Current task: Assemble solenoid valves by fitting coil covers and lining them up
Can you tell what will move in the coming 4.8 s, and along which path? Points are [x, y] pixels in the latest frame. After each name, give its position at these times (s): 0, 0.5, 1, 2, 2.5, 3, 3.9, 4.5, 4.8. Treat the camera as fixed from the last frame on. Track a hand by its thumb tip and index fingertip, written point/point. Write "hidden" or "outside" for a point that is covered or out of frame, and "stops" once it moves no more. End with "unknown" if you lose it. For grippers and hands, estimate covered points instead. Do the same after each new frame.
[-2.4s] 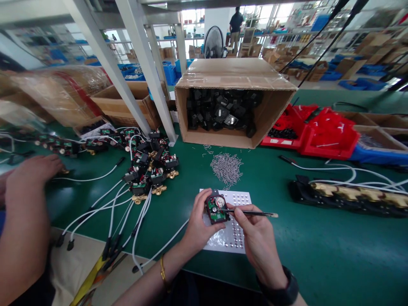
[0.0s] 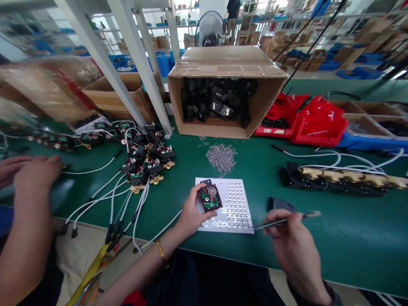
solenoid valve with brass fitting and white cable: [209, 197] [211, 197] [211, 197] [211, 190] [211, 192] [211, 191] [216, 227] [223, 226] [223, 225]
metal tweezers: [287, 220] [248, 219] [245, 217] [226, 230] [239, 213] [261, 195] [261, 206] [256, 203] [256, 203]
left hand: [217, 214]/[205, 186] [219, 212]/[205, 186] [220, 211]/[206, 186] [216, 203]/[208, 181] [219, 201]/[213, 180] [217, 201]/[206, 179] [219, 243]/[221, 222] [227, 241]/[228, 223] [226, 240]/[228, 222]
right hand: [291, 213]/[270, 217] [225, 211]/[226, 207] [223, 210]/[222, 206] [216, 211]/[209, 202] [220, 199]/[213, 192] [240, 189]/[237, 188] [245, 201]/[245, 204] [238, 196]/[238, 201] [237, 197]/[237, 201]

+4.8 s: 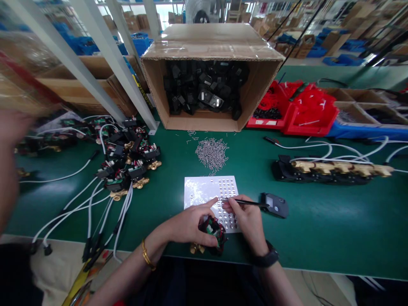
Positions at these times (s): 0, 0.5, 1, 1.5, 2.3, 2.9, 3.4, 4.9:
solenoid valve with brass fitting and white cable: [214, 232] [202, 198] [209, 200] [210, 199] [210, 199] [210, 199] [210, 197] [209, 202]
black plastic coil cover: [275, 205] [275, 205] [275, 205] [275, 205] [275, 205] [275, 205] [273, 206] [249, 199]
metal tweezers: [249, 202] [248, 202] [243, 206] [246, 208] [246, 208] [242, 243] hidden [260, 218]
left hand: [217, 250]/[220, 228] [209, 221]/[199, 185] [216, 220]/[204, 187] [218, 218]/[205, 187] [218, 216]/[205, 186] [219, 215]/[205, 185] [216, 212]/[204, 183] [215, 219]/[201, 192]
right hand: [229, 198]/[229, 201] [239, 197]/[238, 197] [232, 202]/[232, 203] [233, 202]/[232, 202] [232, 203]/[232, 203] [222, 222]/[217, 219] [273, 208]/[277, 191] [267, 209]/[247, 211]

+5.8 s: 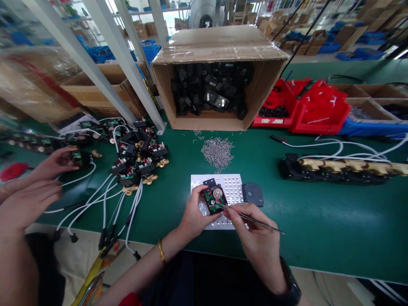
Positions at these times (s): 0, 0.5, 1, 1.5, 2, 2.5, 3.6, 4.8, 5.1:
solenoid valve with brass fitting and white cable: [215, 198] [212, 195] [217, 199] [220, 199] [212, 194] [219, 197] [216, 190] stops
black plastic coil cover: [253, 195] [253, 195] [242, 195] [231, 195] [231, 195] [231, 194] [217, 198] stops
metal tweezers: [254, 220] [286, 198] hidden hidden hidden [245, 216] [236, 154] [240, 152] [249, 177]
left hand: [222, 213]/[207, 188] [218, 209]/[205, 185] [224, 213]/[216, 183] [223, 215]/[219, 185] [221, 211]/[213, 183] [211, 224]/[201, 186] [193, 142]/[189, 142] [210, 179]/[213, 181] [207, 179]/[214, 183]
right hand: [230, 212]/[228, 211] [281, 194]/[271, 196] unknown

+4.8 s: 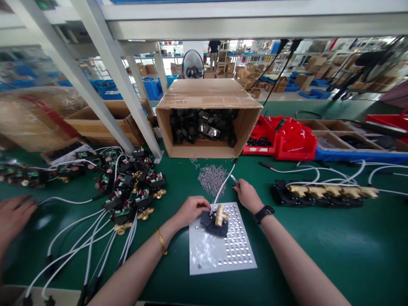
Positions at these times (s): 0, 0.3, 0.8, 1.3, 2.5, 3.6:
solenoid valve with brass fitting and white cable: [215, 222] [215, 222] [215, 222] [215, 222] [215, 222] [264, 193]
metal tweezers: [235, 180] [245, 207] [235, 225] [231, 182] [233, 245] hidden
left hand: [209, 210]/[212, 212] [206, 210]/[213, 214] [205, 203]/[208, 202] [194, 200]/[197, 197] [195, 217]/[193, 218] [289, 220]/[303, 199]
right hand: [236, 188]/[235, 189] [232, 210]/[230, 210] [235, 221]/[224, 214] [234, 189]/[233, 190] [234, 246]/[225, 243] [271, 214]/[272, 195]

